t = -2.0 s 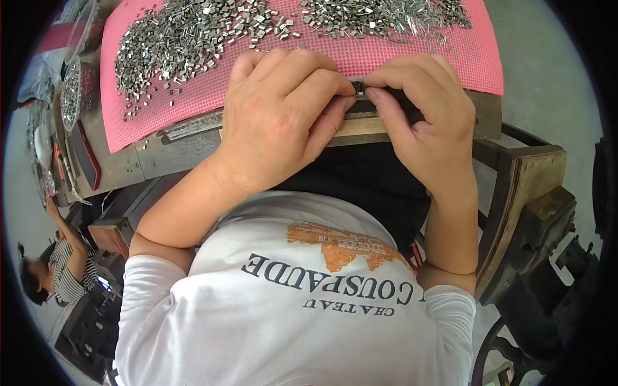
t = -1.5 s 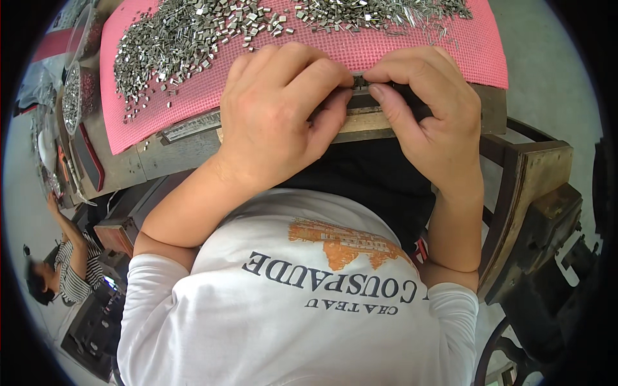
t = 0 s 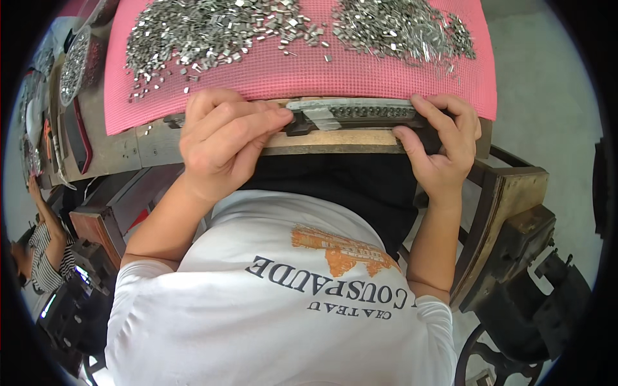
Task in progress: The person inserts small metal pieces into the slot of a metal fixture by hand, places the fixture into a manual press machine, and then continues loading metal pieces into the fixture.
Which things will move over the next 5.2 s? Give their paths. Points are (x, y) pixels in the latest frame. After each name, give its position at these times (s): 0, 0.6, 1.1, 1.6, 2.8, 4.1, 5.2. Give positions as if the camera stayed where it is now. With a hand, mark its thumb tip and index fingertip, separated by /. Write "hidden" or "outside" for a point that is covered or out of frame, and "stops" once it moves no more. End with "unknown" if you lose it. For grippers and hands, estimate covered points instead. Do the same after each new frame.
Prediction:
long slotted metal fixture: (307, 118) (293, 116) (280, 114) stops
left hand: (276, 126)/(287, 111) (274, 133)/(278, 94) (273, 100)/(274, 82) (250, 85)/(247, 70) (256, 73)/(258, 64) (244, 73)/(256, 60) (250, 85)/(252, 74)
right hand: (396, 133)/(414, 102) (394, 124)/(407, 86) (306, 55)/(268, 33) (378, 100)/(338, 82) (354, 62)/(357, 56) (361, 69)/(361, 60) (364, 71)/(365, 63)

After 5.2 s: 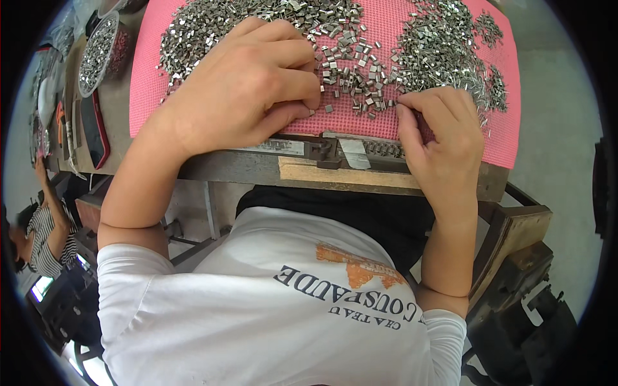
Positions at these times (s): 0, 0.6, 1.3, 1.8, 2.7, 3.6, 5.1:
left hand: (293, 110)/(298, 101) (289, 111)/(295, 104) (294, 110)/(299, 102) (349, 147)/(365, 139) (345, 152)/(367, 144) (255, 65)/(254, 32) (325, 95)/(330, 96)
right hand: (404, 111)/(407, 106) (404, 109)/(407, 103) (402, 114)/(407, 109) (389, 150)/(387, 136) (390, 150)/(390, 143) (380, 142)/(377, 135) (392, 109)/(400, 105)

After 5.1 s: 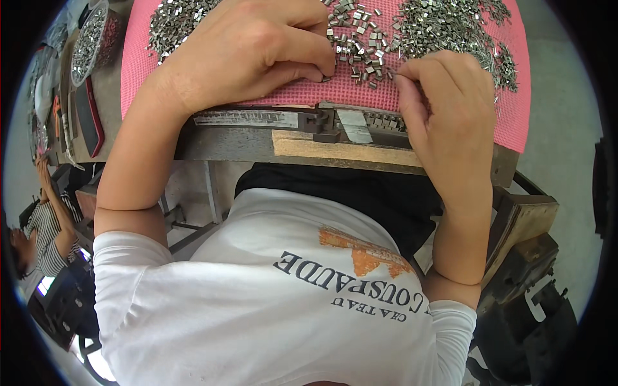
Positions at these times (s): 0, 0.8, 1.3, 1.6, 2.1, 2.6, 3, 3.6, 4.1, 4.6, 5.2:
left hand: (324, 66)/(329, 66) (313, 81)/(325, 70) (338, 70)/(336, 63) (309, 83)/(319, 71) (308, 87)/(318, 73) (373, 127)/(387, 118) (371, 124)/(389, 113) (333, 69)/(336, 43) (310, 66)/(318, 50) (311, 59)/(310, 47) (305, 61)/(312, 49)
right hand: (397, 82)/(406, 77) (393, 79)/(393, 72) (412, 74)/(408, 66) (414, 77)/(405, 62) (402, 79)/(399, 65) (425, 128)/(425, 116) (411, 134)/(413, 118) (416, 134)/(423, 124) (399, 90)/(387, 79) (391, 94)/(384, 81) (441, 128)/(441, 123)

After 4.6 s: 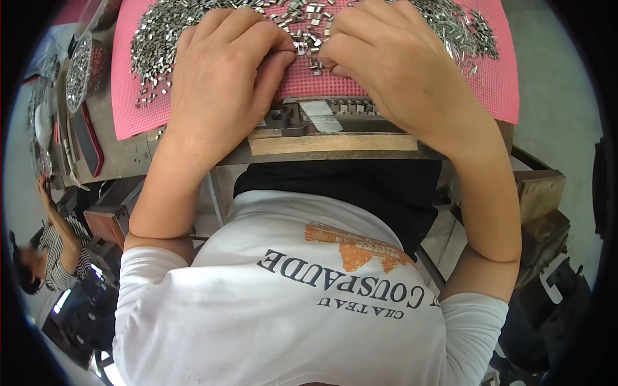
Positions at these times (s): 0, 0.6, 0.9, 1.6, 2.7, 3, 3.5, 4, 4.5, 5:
long slotted metal fixture: (290, 118) (290, 118) (290, 118) (290, 118) (290, 118) (290, 118) (290, 118) (290, 118) (324, 109) (448, 135)
left hand: (279, 59)/(276, 47) (275, 62)/(279, 49) (305, 79)/(312, 69) (363, 112)/(381, 91) (351, 126)/(364, 87) (352, 126)/(368, 89) (353, 132)/(374, 89) (279, 145)/(276, 104) (229, 166)/(218, 158) (440, 129)/(463, 112)
right hand: (357, 79)/(347, 66) (423, 107)/(422, 101) (414, 112)/(409, 104) (424, 115)/(420, 103) (414, 116)/(411, 102) (415, 107)/(409, 97) (411, 111)/(408, 105) (422, 122)/(413, 102) (425, 125)/(424, 96) (463, 134)/(484, 102)

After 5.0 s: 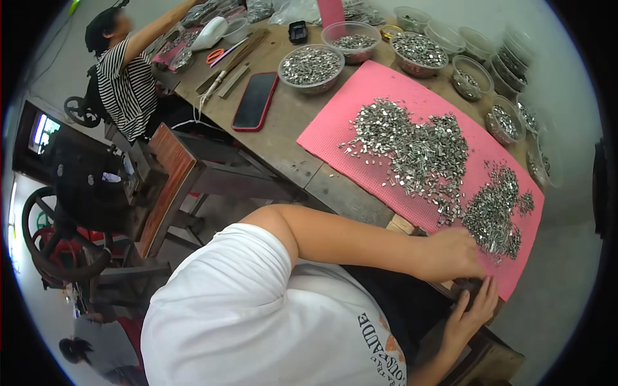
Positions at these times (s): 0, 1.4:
left hand: (460, 278)/(477, 273) (458, 168)/(463, 159)
right hand: (467, 292)/(490, 277) (504, 257)/(507, 254)

